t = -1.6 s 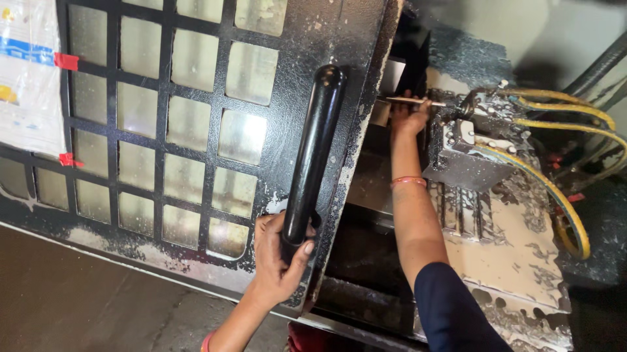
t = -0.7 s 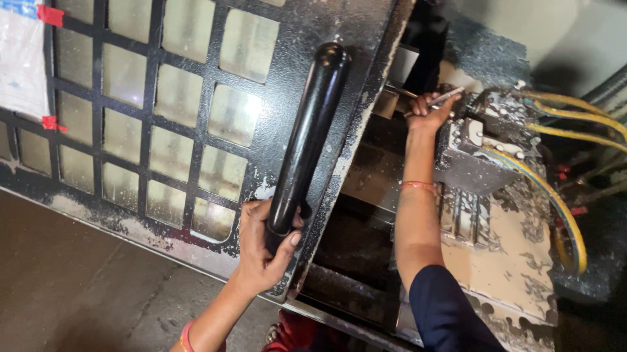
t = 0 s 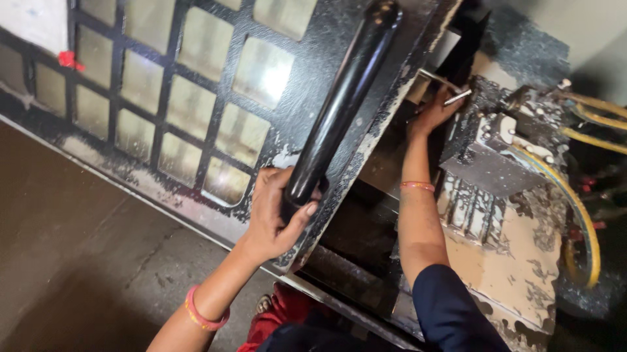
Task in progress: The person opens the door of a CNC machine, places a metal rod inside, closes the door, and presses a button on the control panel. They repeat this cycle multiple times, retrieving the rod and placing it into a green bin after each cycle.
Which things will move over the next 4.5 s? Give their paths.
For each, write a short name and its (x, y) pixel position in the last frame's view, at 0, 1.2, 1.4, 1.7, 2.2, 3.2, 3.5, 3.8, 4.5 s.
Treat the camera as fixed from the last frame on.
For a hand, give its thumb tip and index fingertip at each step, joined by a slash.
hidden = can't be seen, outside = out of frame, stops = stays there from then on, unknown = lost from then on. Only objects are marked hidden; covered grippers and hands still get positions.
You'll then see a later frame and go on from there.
black sliding machine door with grid window: (142, 103) (132, 110) (134, 94) (135, 99) (147, 87) (148, 93) (169, 107) (226, 127) (332, 237)
shiny metal rod: (453, 99) (453, 90) (452, 92) (451, 93) (450, 94) (465, 144) (479, 238) outside outside
left hand: (314, 205)/(305, 173) (318, 199)/(306, 165) (314, 202)/(306, 171) (310, 199)/(301, 168) (305, 208)/(295, 178) (318, 195)/(296, 164) (321, 189)/(303, 166) (350, 189)/(338, 169) (516, 260)/(518, 213)
right hand: (445, 76)/(472, 78) (433, 73)/(475, 68) (431, 74)/(472, 69) (429, 74)/(469, 67) (425, 76)/(466, 72) (441, 131)/(481, 125) (473, 213)/(511, 201) (529, 334)/(572, 334) outside

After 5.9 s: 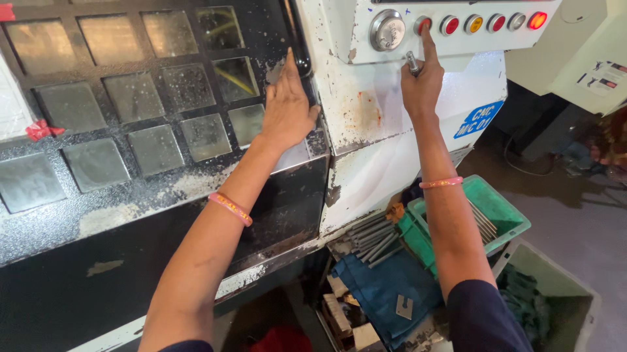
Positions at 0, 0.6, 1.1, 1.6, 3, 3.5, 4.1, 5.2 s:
black sliding machine door with grid window: (122, 137) (139, 241) stops
shiny metal rod: (412, 65) (527, 138) (341, 235) (275, 289) (423, 241) (400, 293) (300, 289) (216, 313)
flat notched metal gauge: (405, 307) (405, 307) (405, 307) (405, 307) (405, 307) (403, 304) (288, 316) outside
left hand: (319, 109)/(284, 53) (312, 122)/(292, 67) (316, 270)/(317, 239) (273, 302)/(275, 287) (237, 333)/(240, 321) outside/(228, 342) (230, 329)/(253, 312) (157, 319)/(210, 292)
right hand: (408, 67)/(429, 22) (495, 106)/(498, 88) (340, 242)/(337, 231) (251, 276)/(244, 262) (427, 248)/(429, 244) (395, 301)/(408, 295) (292, 306)/(294, 297) (219, 321)/(228, 328)

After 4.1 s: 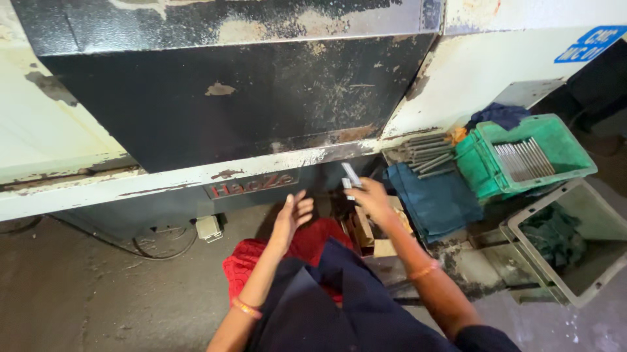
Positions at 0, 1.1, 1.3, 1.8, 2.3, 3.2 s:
shiny metal rod: (354, 178) (286, 172) (289, 174) (329, 178) (408, 206) (473, 210)
flat notched metal gauge: (349, 188) (275, 168) (279, 167) (320, 167) (410, 191) hidden
left hand: (290, 193)/(307, 189) (254, 149)/(292, 146) (262, 146)/(297, 148) (302, 149)/(322, 164) (395, 174)/(397, 191) (365, 169)/(369, 191)
right hand: (344, 189)/(346, 185) (296, 172)/(298, 183) (296, 176)/(305, 190) (322, 186)/(326, 205) (392, 208)/(388, 229) (454, 215)/(455, 226)

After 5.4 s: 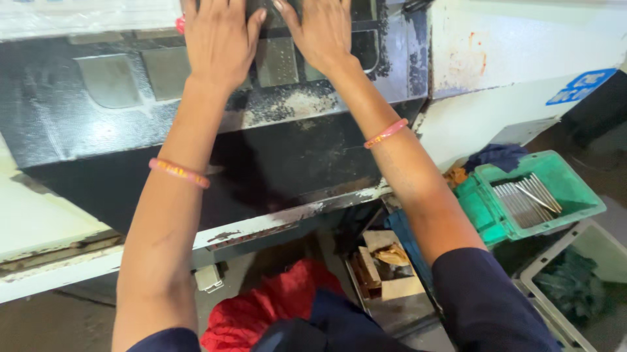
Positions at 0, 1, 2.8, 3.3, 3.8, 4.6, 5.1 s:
left hand: (262, 17)/outside (265, 3)/outside unknown

